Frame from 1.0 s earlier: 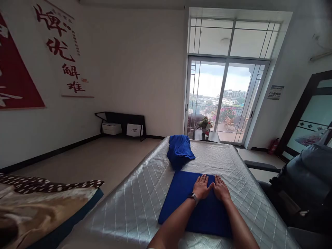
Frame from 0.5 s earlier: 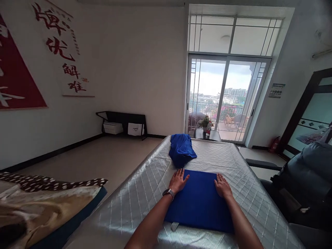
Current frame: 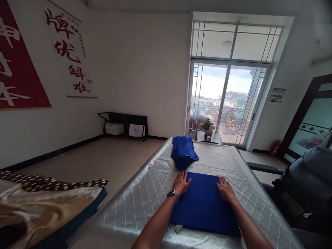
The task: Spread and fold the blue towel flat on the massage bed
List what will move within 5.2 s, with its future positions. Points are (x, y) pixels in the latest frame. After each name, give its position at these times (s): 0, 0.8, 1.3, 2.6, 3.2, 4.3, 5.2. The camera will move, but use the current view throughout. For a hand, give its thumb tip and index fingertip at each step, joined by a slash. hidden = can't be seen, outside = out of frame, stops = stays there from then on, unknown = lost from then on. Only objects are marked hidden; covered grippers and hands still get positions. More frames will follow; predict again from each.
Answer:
left hand: (191, 179)/(186, 172) (222, 191)/(219, 181) (195, 185)/(189, 178) (222, 200)/(216, 191) (186, 198)/(179, 187) (220, 218)/(216, 202) (186, 213)/(180, 199)
right hand: (218, 184)/(220, 178) (219, 189)/(221, 181) (219, 187)/(221, 181) (220, 200)/(222, 190) (220, 199)/(223, 190) (222, 216)/(222, 204) (225, 222)/(226, 208)

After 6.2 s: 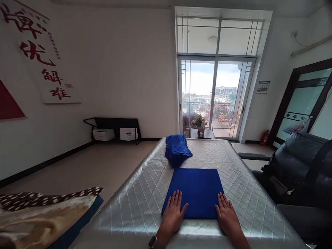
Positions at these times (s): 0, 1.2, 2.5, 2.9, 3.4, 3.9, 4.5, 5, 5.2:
left hand: (187, 205)/(182, 193) (178, 207)/(172, 196) (219, 198)/(218, 189) (217, 198)/(216, 188) (214, 197)/(213, 188) (210, 199)/(207, 187) (195, 201)/(190, 188) (180, 197)/(176, 187) (178, 196)/(174, 187)
right hand: (218, 208)/(218, 196) (214, 197)/(216, 188) (216, 199)/(216, 190) (216, 199)/(216, 189) stops

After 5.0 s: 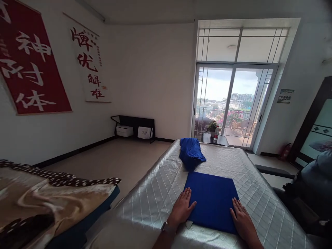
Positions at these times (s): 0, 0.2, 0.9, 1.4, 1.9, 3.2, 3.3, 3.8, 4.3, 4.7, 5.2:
left hand: (196, 202)/(192, 191) (194, 201)/(190, 190) (194, 200)/(190, 190) (212, 195)/(208, 186) (230, 194)/(225, 187) (195, 184)/(190, 178) (195, 184)/(190, 178) (196, 185)/(190, 178) (227, 190)/(223, 181) (232, 185)/(231, 179) (213, 181)/(210, 175)
right hand: (231, 211)/(232, 200) (230, 211)/(232, 200) (228, 194)/(229, 186) (229, 194)/(230, 187) (230, 195)/(230, 187) (227, 191)/(229, 184) (227, 187)/(229, 181) (226, 185)/(228, 179) (227, 185)/(228, 179) (229, 188)/(227, 180) (227, 185)/(228, 179)

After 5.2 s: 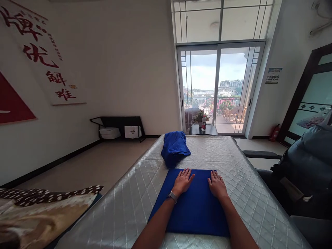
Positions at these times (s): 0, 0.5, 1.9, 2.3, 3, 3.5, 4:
left hand: (193, 177)/(192, 170) (178, 175)/(175, 169) (176, 174)/(172, 168) (208, 184)/(206, 175) (214, 180)/(213, 173) (214, 179)/(211, 173) (211, 178)/(209, 172)

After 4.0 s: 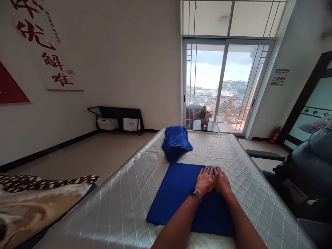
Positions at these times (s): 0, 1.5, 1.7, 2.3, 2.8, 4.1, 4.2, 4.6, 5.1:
left hand: (216, 175)/(213, 168) (213, 173)/(209, 167) (213, 172)/(208, 166) (206, 170)/(201, 165) (196, 171)/(193, 164) (180, 169)/(176, 163) stops

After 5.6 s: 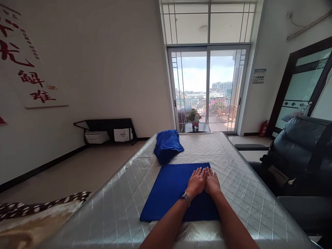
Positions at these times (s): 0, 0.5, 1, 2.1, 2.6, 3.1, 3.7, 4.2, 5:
left hand: (206, 177)/(207, 171) (203, 178)/(202, 170) (166, 176)/(162, 170) (164, 176)/(161, 169) (164, 175)/(160, 169) (203, 193)/(203, 180) (169, 194)/(165, 183) (166, 195)/(161, 184) (167, 196)/(163, 184)
right hand: (205, 180)/(205, 169) (203, 177)/(206, 169) (201, 176)/(206, 168) (203, 187)/(208, 177) (202, 188)/(206, 178) (204, 189)/(206, 179) (203, 188)/(207, 178) (203, 189)/(206, 178) (203, 204)/(208, 190)

